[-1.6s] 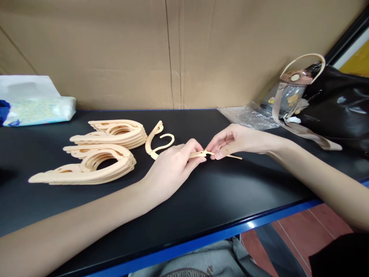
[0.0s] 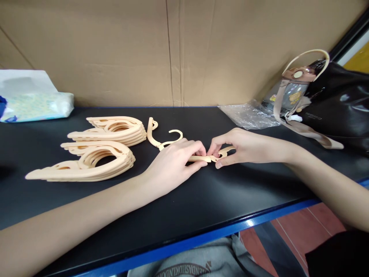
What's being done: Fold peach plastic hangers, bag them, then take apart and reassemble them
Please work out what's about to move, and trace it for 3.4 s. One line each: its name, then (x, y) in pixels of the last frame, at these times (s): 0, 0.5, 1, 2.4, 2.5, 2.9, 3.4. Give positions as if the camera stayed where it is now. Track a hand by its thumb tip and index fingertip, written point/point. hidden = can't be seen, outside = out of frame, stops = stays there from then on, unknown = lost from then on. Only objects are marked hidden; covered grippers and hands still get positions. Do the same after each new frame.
peach folding plastic hanger: (189, 158) (190, 161) (191, 163) (209, 153) (209, 152) (206, 154) (211, 152)
left hand: (205, 161)/(202, 161) (184, 146)/(184, 132) (178, 143)/(181, 127) (194, 154)/(205, 142) (197, 156)/(206, 143) (205, 170)/(199, 139) (205, 167)/(207, 138)
right hand: (215, 168)/(210, 163) (221, 160)/(219, 165) (210, 161)/(215, 152) (210, 138)/(211, 135) (208, 147)/(206, 140) (213, 149)/(194, 129) (207, 158)/(203, 149)

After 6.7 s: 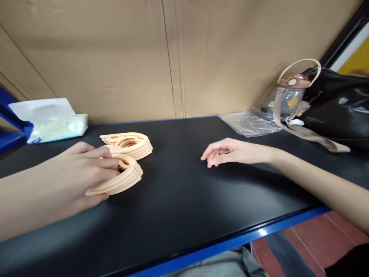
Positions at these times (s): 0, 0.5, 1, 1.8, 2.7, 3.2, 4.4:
peach folding plastic hanger: (120, 164) (167, 146) (206, 131) (195, 124) (190, 125) stops
stack of folded peach hangers: (112, 175) (157, 156) (200, 137) (195, 130) (190, 131) stops
right hand: (211, 163)/(203, 162) (210, 154)/(203, 150) (209, 132)/(198, 125) (206, 143)/(199, 119) (198, 140)/(192, 123) (198, 137)/(192, 123) (248, 130)/(247, 132)

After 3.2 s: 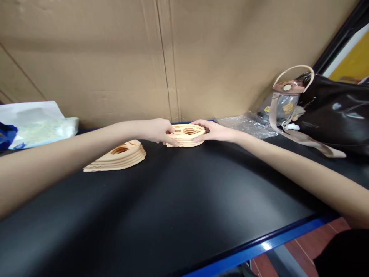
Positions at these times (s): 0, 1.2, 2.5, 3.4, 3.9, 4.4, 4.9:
clear plastic bag: (246, 126) (240, 126) (200, 198) (200, 197) (202, 197) (198, 201) (196, 198)
left hand: (178, 145)/(166, 145) (179, 180)/(184, 175) (183, 193)/(173, 176) (184, 194)/(183, 161) (189, 193)/(183, 158) (191, 199)/(189, 160) (174, 169)/(175, 156)
right hand: (194, 142)/(188, 128) (245, 136)/(244, 137) (227, 174)/(238, 177) (214, 168)/(220, 174) (203, 195)/(184, 178) (200, 230)/(172, 179) (198, 219)/(173, 178)

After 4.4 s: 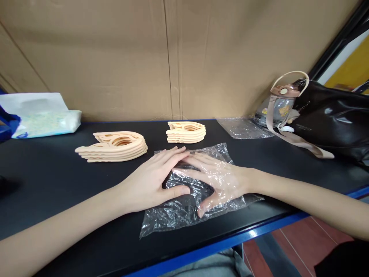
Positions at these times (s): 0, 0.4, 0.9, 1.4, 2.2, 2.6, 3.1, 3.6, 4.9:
peach folding plastic hanger: (186, 126) (186, 126) (186, 126) (185, 126) (232, 141) (229, 157) (209, 162) (204, 161) (174, 162)
left hand: (191, 189)/(190, 154) (175, 161)/(176, 151) (162, 155)/(169, 151) (161, 155)/(169, 151) (163, 157)/(169, 151) (164, 159)/(169, 151) (169, 176)/(170, 152) (169, 174)/(167, 149) (171, 179)/(169, 148)
right hand: (198, 217)/(173, 170) (196, 207)/(174, 170) (228, 143)/(223, 143) (183, 139)/(181, 114) (234, 152)/(222, 124) (234, 169)/(216, 137) (222, 171)/(205, 136) (220, 169)/(204, 136) (209, 166)/(194, 140)

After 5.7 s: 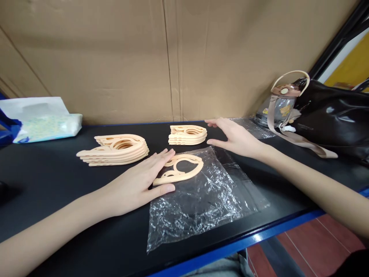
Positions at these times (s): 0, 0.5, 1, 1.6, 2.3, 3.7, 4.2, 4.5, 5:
peach folding plastic hanger: (188, 130) (187, 130) (231, 137) (231, 185) (206, 197) (185, 205) stops
peach folding plastic hanger: hidden hidden (188, 133) (188, 133) (188, 133) (187, 132) (187, 132) (190, 128) (252, 153)
left hand: (171, 187)/(174, 152) (170, 191)/(174, 153) (171, 193)/(175, 154) (172, 191)/(175, 155) (171, 177)/(177, 157) (165, 176)/(176, 156) unknown
right hand: (208, 141)/(203, 123) (187, 143)/(178, 117) (231, 150)/(219, 114) (240, 203)/(213, 156) (231, 195)/(212, 162) (189, 145)/(185, 120) (191, 144)/(185, 118) (194, 139)/(187, 114) (255, 162)/(242, 131)

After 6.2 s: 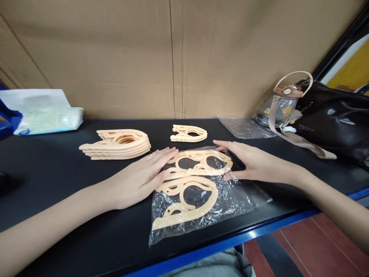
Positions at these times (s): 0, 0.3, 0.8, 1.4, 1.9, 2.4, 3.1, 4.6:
peach folding plastic hanger: (210, 162) (199, 163) (186, 162) (184, 161) stops
left hand: (168, 172)/(176, 152) (172, 171)/(174, 148) (175, 179)/(176, 147) (175, 176)/(174, 145) (176, 179)/(178, 152) (175, 178)/(179, 150) (165, 151)/(174, 144) (169, 163)/(179, 152)
right hand: (224, 179)/(213, 142) (220, 167)/(211, 141) (207, 167)/(203, 145) (204, 168)/(199, 144) (203, 168)/(197, 144) (201, 168)/(195, 144) (202, 167)/(197, 148) (189, 139)/(185, 115)

